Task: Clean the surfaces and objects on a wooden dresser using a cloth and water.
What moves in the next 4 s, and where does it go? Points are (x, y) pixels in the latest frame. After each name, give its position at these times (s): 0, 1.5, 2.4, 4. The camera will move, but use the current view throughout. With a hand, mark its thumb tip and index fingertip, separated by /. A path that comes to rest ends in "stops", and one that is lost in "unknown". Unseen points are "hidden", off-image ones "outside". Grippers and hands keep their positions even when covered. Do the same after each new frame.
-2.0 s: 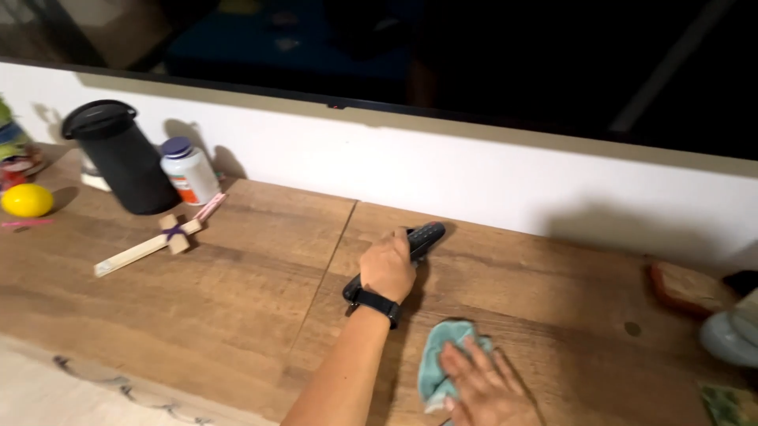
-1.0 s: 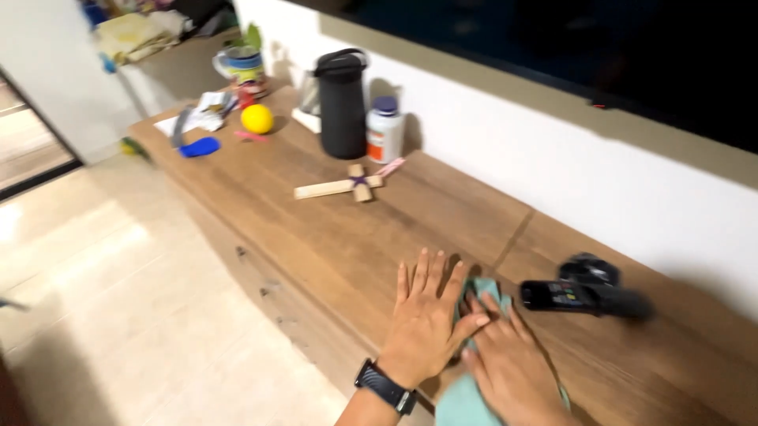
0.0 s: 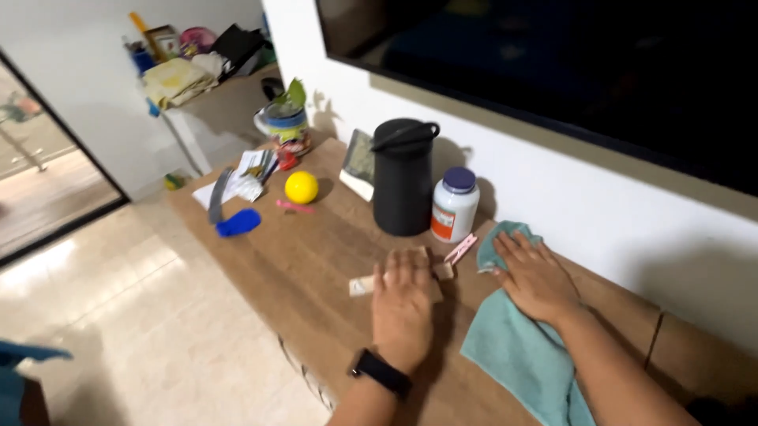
teal cleaning cloth: (521, 337) outside outside outside
small wooden cross: (409, 277) (484, 367) hidden hidden
left hand: (422, 295)/(422, 256) (470, 394)/(497, 343) unknown
right hand: (498, 271)/(500, 240) outside outside unknown

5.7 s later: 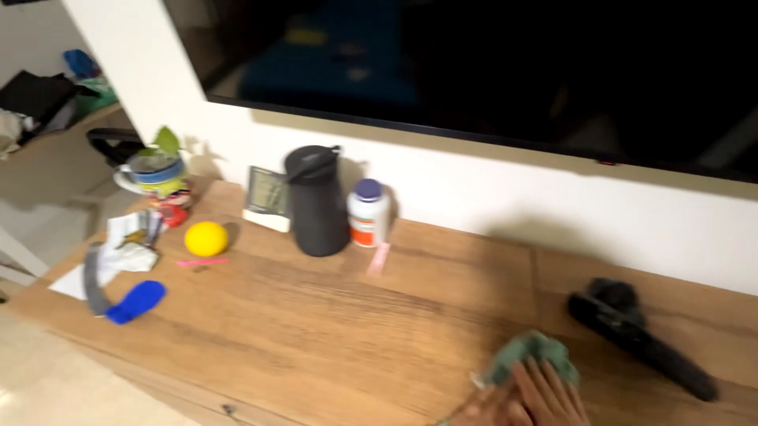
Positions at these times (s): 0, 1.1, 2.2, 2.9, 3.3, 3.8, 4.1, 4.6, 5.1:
teal cleaning cloth: (529, 359) (440, 316) (462, 364) (448, 300) (422, 270) (421, 300) (441, 332) (423, 311) (417, 320)
white pill bottle with purple cap: (367, 213) (401, 220) (503, 231) (505, 238) stops
pink clothespin: (379, 259) (379, 259) (379, 259) (384, 269) (388, 276) (368, 253) (381, 259) (379, 265) (386, 249)
pink clip with teal tip: hidden hidden (380, 213) (389, 250) (394, 273) (371, 256) (382, 266) (388, 277) hidden
right hand: (520, 400)/(526, 366) (437, 270)/(432, 262) (460, 375)/(454, 335) (443, 270)/(440, 253) (405, 232)/(406, 212) (383, 287)/(386, 249) (448, 321)/(441, 309) (437, 280)/(427, 275) (429, 276)/(430, 262)

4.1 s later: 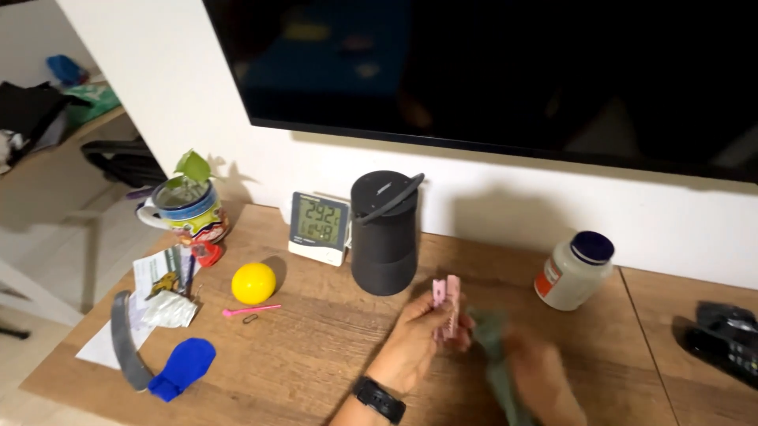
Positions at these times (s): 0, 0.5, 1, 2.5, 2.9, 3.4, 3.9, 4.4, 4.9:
teal cleaning cloth: (495, 361) (479, 342) (483, 361) (469, 251) (478, 280) (399, 263) (422, 275) (394, 276) (400, 279)
pink clothespin: (452, 303) (459, 312) (451, 284) (624, 321) stops
pink clip with teal tip: (438, 301) (447, 316) hidden hidden (556, 327) stops
black portable speaker with handle: (385, 233) (385, 233) (385, 233) (430, 213) (460, 214) (459, 226) stops
digital thermometer clock: (319, 227) (319, 227) (319, 227) (319, 227) (319, 227) (314, 204) (326, 199) (279, 172) (290, 183)
left hand: (450, 305)/(461, 299) (462, 335)/(466, 328) (455, 297)/(472, 291) (454, 229)/(394, 164) (475, 224)/(440, 165) (350, 204)/(281, 188) (331, 198)/(315, 198) (290, 182)/(286, 186) (300, 191)/(299, 190)
right hand: (501, 348)/(490, 334) (491, 307)/(478, 301) (492, 309)/(490, 292) (446, 179)/(456, 175) (480, 257)/(495, 226) (366, 233)/(382, 203) (425, 259)/(419, 250) (356, 236)/(364, 212) (322, 247)/(316, 223)

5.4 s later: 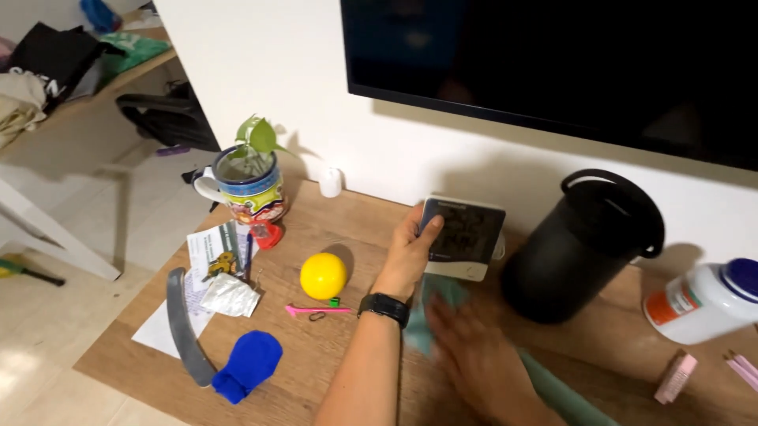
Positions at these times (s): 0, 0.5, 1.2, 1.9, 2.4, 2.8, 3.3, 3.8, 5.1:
teal cleaning cloth: (456, 325) (466, 304) (457, 350) (482, 367) (448, 393) (588, 390) (612, 384) (451, 388) (416, 338)
digital thermometer clock: (462, 238) (432, 230) (449, 232) (441, 245) (440, 254) (458, 241) stops
small blue mitten: (248, 366) (248, 366) (248, 366) (248, 366) (248, 366) (248, 366) (248, 366) (263, 358) hidden
left hand: (440, 219)/(446, 208) (428, 211)/(440, 206) (430, 210)/(435, 201) (403, 202)/(424, 220) (419, 226)/(401, 214) outside outside (336, 347)/(336, 318) (316, 340)/(313, 309)
right hand: (437, 350)/(432, 305) (443, 254)/(452, 209) (458, 349)/(458, 326) (480, 382)/(486, 329) (450, 381)/(459, 339) outside/(572, 393) outside/(606, 385) (442, 375)/(450, 321) (403, 353)/(396, 312)

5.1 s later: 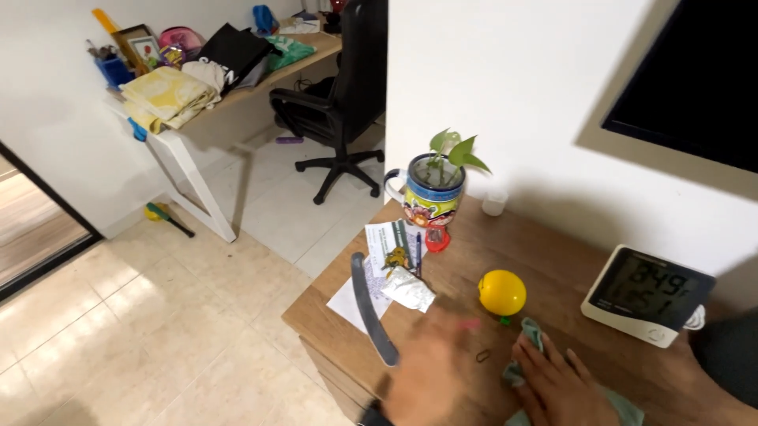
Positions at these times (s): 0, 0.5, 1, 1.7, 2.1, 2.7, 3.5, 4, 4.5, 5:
teal cleaning cloth: (539, 379) (539, 382) (518, 382) (480, 382) (506, 415) outside outside (373, 335) (353, 331) (363, 243)
small blue mitten: hidden (440, 365) (558, 386) (558, 346) stops
thin pink plastic stick: (468, 324) (518, 348) (547, 343) (388, 314) (437, 354) outside outside (302, 399) (308, 310) (341, 259)
left hand: (462, 353)/(462, 323) (492, 374)/(495, 357) (536, 362)/(543, 344) (379, 334)/(385, 312) (426, 367)/(433, 347) outside outside (304, 411)/(321, 406) (317, 331)/(328, 329) (348, 289)/(363, 284)
right hand: (521, 390)/(519, 345) outside/(529, 401) outside/(448, 406) (427, 373)/(433, 329) (447, 414)/(448, 366) outside (485, 424)/(475, 378) (330, 318)/(337, 292) (324, 312)/(334, 285) (356, 259)/(370, 234)

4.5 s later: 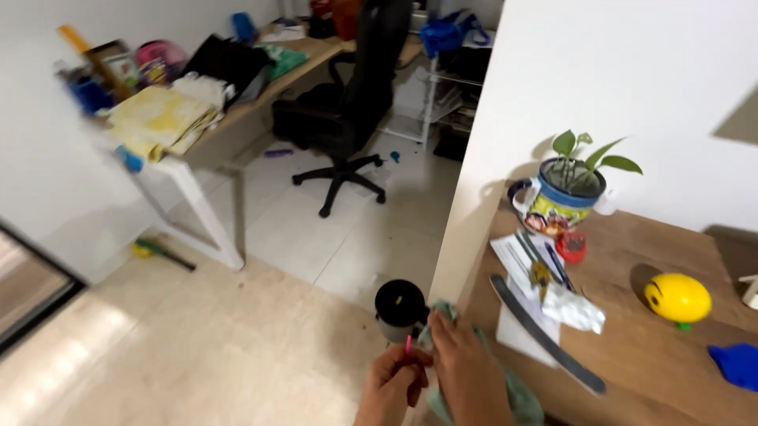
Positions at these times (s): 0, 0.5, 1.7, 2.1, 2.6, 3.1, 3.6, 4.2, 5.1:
teal cleaning cloth: (474, 367) (462, 265) (518, 291) (522, 269) (538, 290) (531, 301) (512, 276) (403, 322) (426, 317)
thin pink plastic stick: (409, 347) (436, 294) (431, 296) (435, 293) (428, 254) (414, 210) (409, 215) (400, 272) hidden
left hand: (413, 367)/(425, 363) (439, 315)/(454, 308) (428, 309)/(440, 316) (428, 309)/(441, 313) (422, 266)/(430, 273) (412, 219)/(418, 222) (406, 222)/(407, 226) (400, 272)/(401, 275) (408, 325)/(430, 327)
right hand: (434, 349)/(436, 315) (460, 284)/(468, 254) (550, 257)/(576, 231) (563, 229)/(628, 228) (573, 279)/(612, 249) (591, 300)/(626, 274) (540, 277)/(556, 265) (418, 327)/(429, 328) (431, 307)/(436, 309)

